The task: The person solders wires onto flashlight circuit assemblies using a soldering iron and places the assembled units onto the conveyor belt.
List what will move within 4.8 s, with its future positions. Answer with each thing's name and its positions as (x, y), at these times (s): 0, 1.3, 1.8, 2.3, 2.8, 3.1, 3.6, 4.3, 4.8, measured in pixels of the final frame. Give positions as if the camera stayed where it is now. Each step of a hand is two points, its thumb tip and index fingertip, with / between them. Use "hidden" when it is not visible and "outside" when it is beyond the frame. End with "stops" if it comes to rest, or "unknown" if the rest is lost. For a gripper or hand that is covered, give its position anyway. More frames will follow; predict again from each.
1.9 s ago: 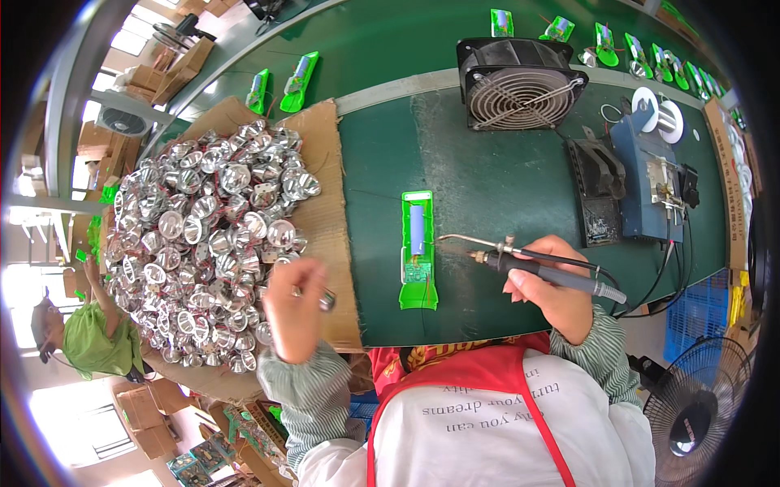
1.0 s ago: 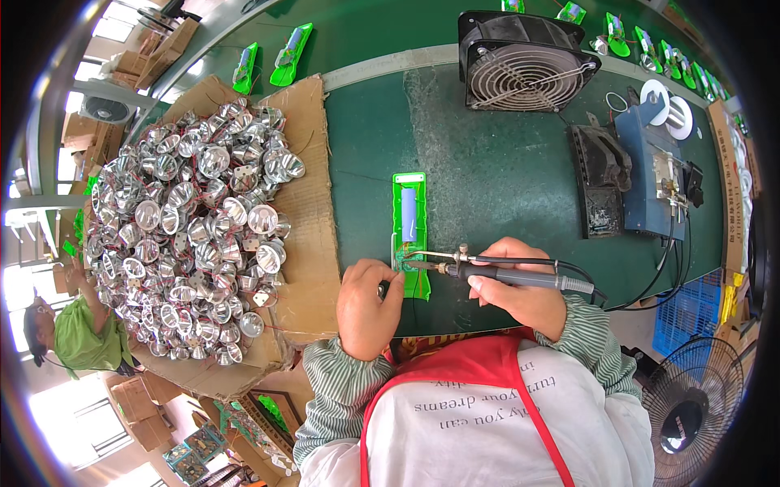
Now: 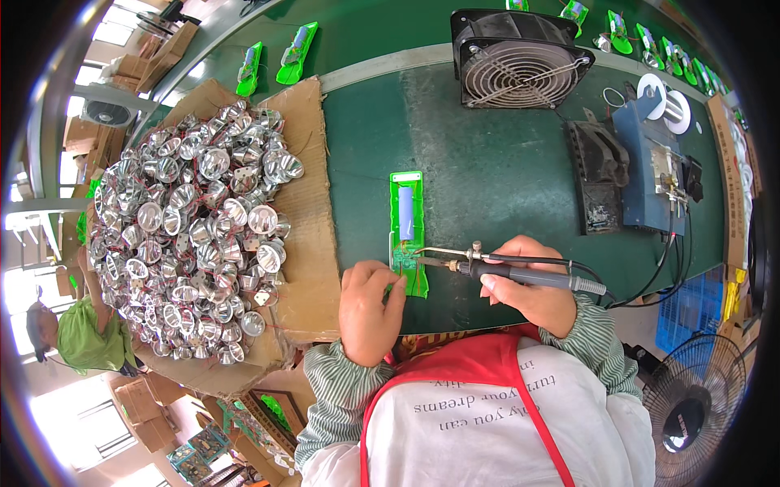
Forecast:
soldering iron with solder feed tube: (509, 272) (529, 252) (550, 232) (555, 215) (556, 221) (552, 231) (546, 252) (513, 260) (485, 250)
green flashlight housing with battery and circuit board: (407, 234) (407, 234) (408, 72) outside stops
green flashlight housing with battery and circuit board: (296, 52) (296, 52) (296, 52) (335, 20) (347, 72) (404, 200) (405, 211) stops
silver reflector cup with wires: hidden hidden hidden hidden hidden hidden hidden (356, 285) (364, 257)
left hand: (400, 283)/(395, 283) (416, 295)/(401, 278) (394, 128)/(384, 101) (348, 46)/(335, 15) (351, 110)/(313, 63) (404, 254)/(376, 198) (305, 161)/(297, 150) (359, 248)/(354, 249) (379, 250)/(375, 250)
right hand: (489, 282)/(490, 270) (509, 258)/(510, 243) (533, 236)/(535, 225) (537, 216)/(539, 208) (541, 222)/(545, 211) (540, 235)/(545, 223) (530, 256)/(534, 244) (496, 266)/(497, 255) (460, 255)/(465, 244)

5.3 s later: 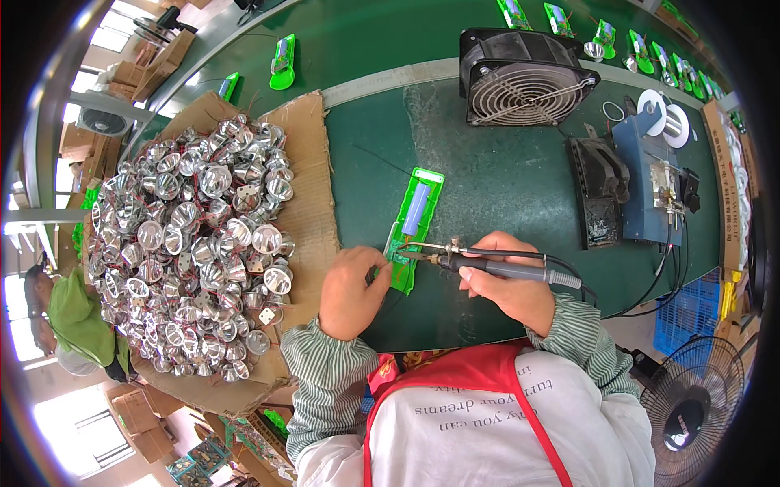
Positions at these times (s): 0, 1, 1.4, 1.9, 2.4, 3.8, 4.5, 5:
soldering iron with solder feed tube: (490, 265) (504, 270) (512, 273) (507, 273) (496, 269) (516, 309) stops
silver reflector cup with wires: (372, 275) (372, 274) (373, 300) hidden hidden (377, 305) (381, 313) (382, 306)
left hand: (387, 269)/(381, 268) (389, 271)/(383, 270) (371, 278)/(369, 269) (386, 274)/(385, 268) (392, 271)/(388, 268) (399, 292)/(395, 289) (402, 298)/(399, 295) (400, 291)/(396, 289)
right hand: (465, 272)/(469, 261) (480, 278)/(484, 263) (491, 283)/(491, 268) (484, 280)/(484, 268) (475, 279)/(475, 268) (499, 322)/(502, 302) stops

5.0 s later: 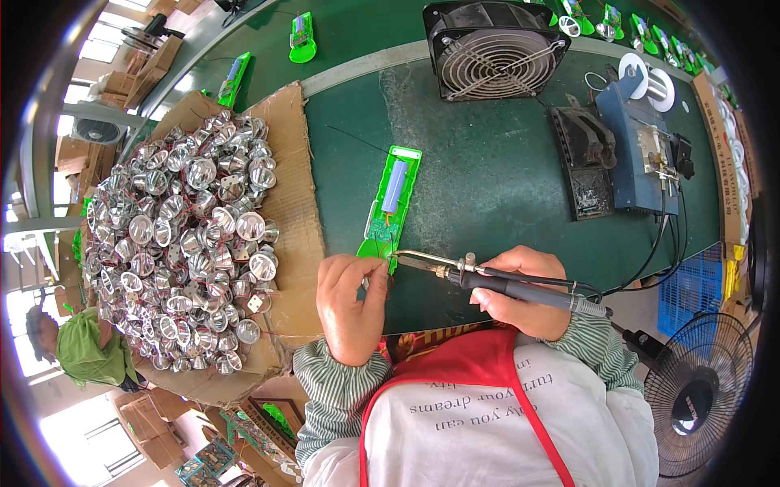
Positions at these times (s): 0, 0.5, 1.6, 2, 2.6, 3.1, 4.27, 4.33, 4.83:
soldering iron with solder feed tube: (500, 284) (507, 278) (452, 268) (488, 250) (508, 257) (486, 251) (499, 246) (495, 250) (479, 246)
silver reflector cup with wires: (364, 286) (382, 281) hidden hidden (385, 285) stops
left hand: (380, 269)/(376, 268) (376, 269)/(373, 267) (413, 289)/(413, 280) (402, 294)/(400, 289) (370, 250)/(365, 247) (372, 250)/(367, 248) stops
right hand: (483, 298)/(485, 278) (487, 293)/(491, 270) (435, 280)/(424, 261) (467, 255)/(463, 234) (490, 268)/(491, 230) (462, 262)/(467, 244) (477, 254)/(480, 238) (474, 257)/(476, 238) (459, 257)/(459, 242)

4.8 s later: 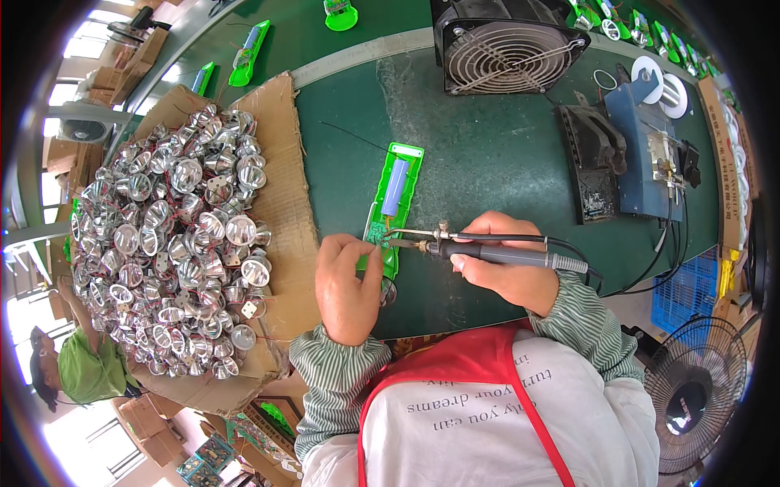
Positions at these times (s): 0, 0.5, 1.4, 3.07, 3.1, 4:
soldering iron with solder feed tube: (485, 252) (509, 249) (535, 240) (566, 228) (563, 232) (408, 219)
green flashlight housing with battery and circuit board: (392, 207) (392, 207) (393, 208) outside stops
green flashlight housing with battery and circuit board: (340, 10) (340, 10) (340, 10) (397, 151) (401, 168) (401, 215)
left hand: (375, 254)/(368, 252) (375, 253)/(367, 251) (387, 277)/(368, 250) (395, 226)/(379, 175) (399, 244)/(382, 194) (392, 262)/(390, 256)
right hand: (464, 264)/(464, 248) (486, 262)/(489, 243) (514, 248)/(516, 233) (553, 237)/(558, 220) (553, 240)/(558, 222) (395, 236)/(392, 198)

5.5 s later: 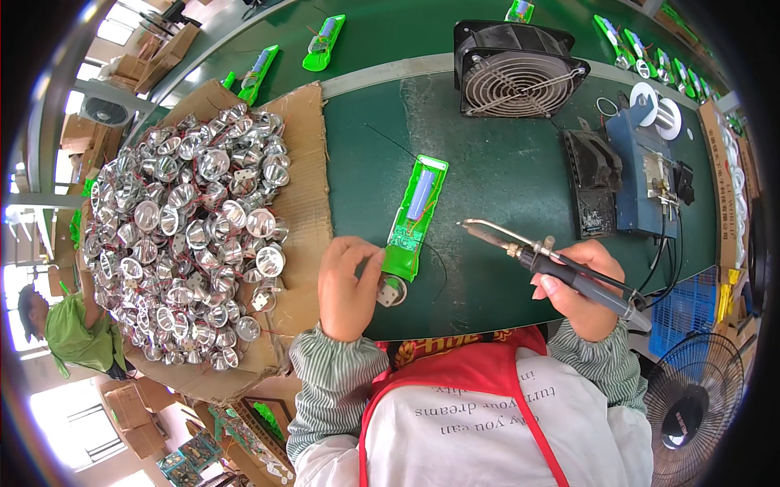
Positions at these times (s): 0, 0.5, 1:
soldering iron with solder feed tube: (557, 270) (499, 261) (493, 259)
right hand: (545, 282)/(555, 263) (477, 267)/(483, 253) (473, 265)/(480, 253)

